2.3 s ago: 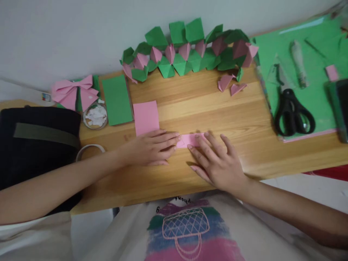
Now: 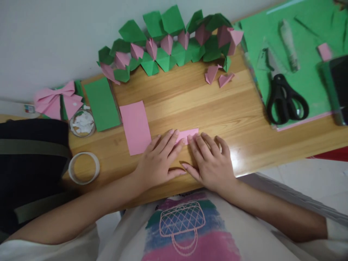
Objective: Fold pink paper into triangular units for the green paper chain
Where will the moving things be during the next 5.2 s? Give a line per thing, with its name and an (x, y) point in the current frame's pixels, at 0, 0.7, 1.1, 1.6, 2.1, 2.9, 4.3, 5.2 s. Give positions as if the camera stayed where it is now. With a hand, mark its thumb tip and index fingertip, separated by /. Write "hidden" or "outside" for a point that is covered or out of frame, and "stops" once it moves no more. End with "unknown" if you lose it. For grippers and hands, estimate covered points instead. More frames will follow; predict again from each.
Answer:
folded pink paper: (186, 136) (183, 138) (185, 143) (199, 192) (189, 250) (159, 185) (152, 165) (173, 122)
left hand: (188, 171)/(183, 141) (169, 144)/(178, 136) (178, 146)/(181, 138) (189, 202)/(192, 177) (162, 234)/(179, 226) (138, 175)/(157, 177) (111, 122)/(137, 127) (145, 140)/(146, 139)
right hand: (182, 163)/(188, 139) (193, 146)/(190, 137) (195, 146)/(191, 149) (214, 204)/(214, 212) (215, 254)/outside (183, 174)/(174, 175) (178, 158)/(165, 139) (170, 125)/(182, 109)

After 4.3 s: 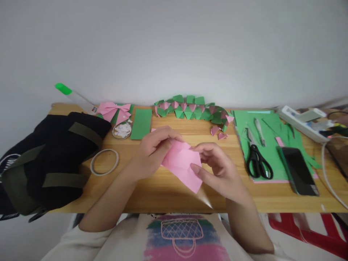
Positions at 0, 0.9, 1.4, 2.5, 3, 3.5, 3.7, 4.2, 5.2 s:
folded pink paper: (182, 164) (194, 148) (195, 152) (190, 155) (192, 156) (198, 161) (201, 160) (200, 153) (200, 156)
left hand: (174, 139)/(183, 144) (178, 152)/(177, 152) (182, 153)/(183, 151) (177, 155)/(185, 153) unknown
right hand: (192, 167)/(192, 153) (192, 149)/(198, 144) (198, 149)/(214, 128) (197, 147)/(190, 149) (206, 169)/(188, 162) (204, 163)/(195, 157) (204, 162)/(194, 158) (198, 166)/(187, 156) unknown

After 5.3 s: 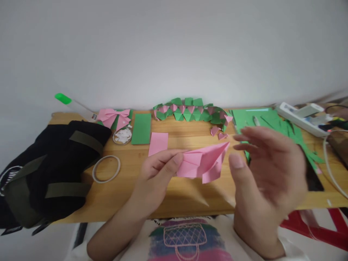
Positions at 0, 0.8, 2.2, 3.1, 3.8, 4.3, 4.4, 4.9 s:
folded pink paper: (202, 162) (208, 174) (208, 183) (203, 184) (195, 172) (193, 124) (193, 116) (177, 106)
left hand: (183, 155)/(190, 155) (200, 164)/(196, 169) (203, 172)/(204, 165) (199, 167)/(199, 182) (188, 155)/(187, 170) (183, 105)/(185, 96) (182, 100)/(181, 88) (167, 97)/(159, 77)

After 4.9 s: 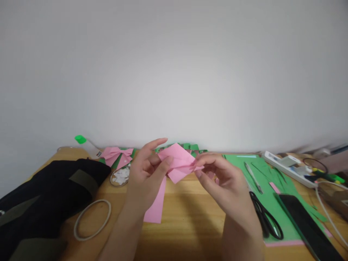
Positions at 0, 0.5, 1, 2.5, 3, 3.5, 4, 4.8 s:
folded pink paper: (178, 162) (176, 166) (175, 165) (186, 161) (187, 169) (189, 184) (193, 190) (191, 189)
left hand: (172, 155)/(166, 140) (166, 155)/(164, 150) (165, 151)/(161, 150) (182, 159)/(181, 173) (187, 173)/(187, 173) (179, 176)/(190, 174) (177, 175)/(187, 164) (181, 175)/(188, 163)
right hand: (197, 169)/(194, 168) (187, 172)/(186, 175) (192, 177)/(183, 181) (199, 171)/(200, 157) (194, 168)/(192, 162) (202, 172)/(189, 175) (201, 185)/(191, 181) (197, 189)/(186, 181)

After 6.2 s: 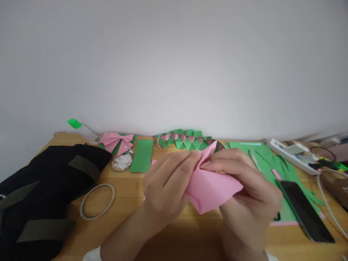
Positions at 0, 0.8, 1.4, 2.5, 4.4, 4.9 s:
folded pink paper: (210, 181) (207, 172) (213, 170) (215, 169) (221, 186) (221, 187)
left hand: (187, 167)/(204, 156) (188, 169)/(211, 158) (197, 160)/(218, 148) (204, 163)/(216, 151) (201, 163)/(215, 165) (200, 166)/(216, 164)
right hand: (204, 172)/(203, 171) (208, 166)/(202, 166) (213, 169)/(207, 170) (210, 170)/(208, 171) unknown

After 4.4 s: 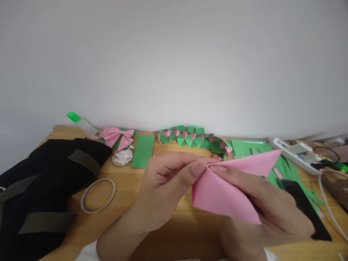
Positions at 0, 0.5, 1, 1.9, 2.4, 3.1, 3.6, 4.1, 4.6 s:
folded pink paper: (229, 185) (230, 186) (229, 165) (218, 153) (213, 155) (214, 166) (210, 169) (209, 166) (213, 154)
left hand: (207, 160)/(223, 162) (206, 163)/(225, 162) (225, 178)/(226, 150) (207, 158)/(209, 147) (203, 152)/(201, 151) (202, 156)/(207, 156) (204, 157)/(209, 164) (199, 153)/(209, 158) (211, 153)/(206, 141)

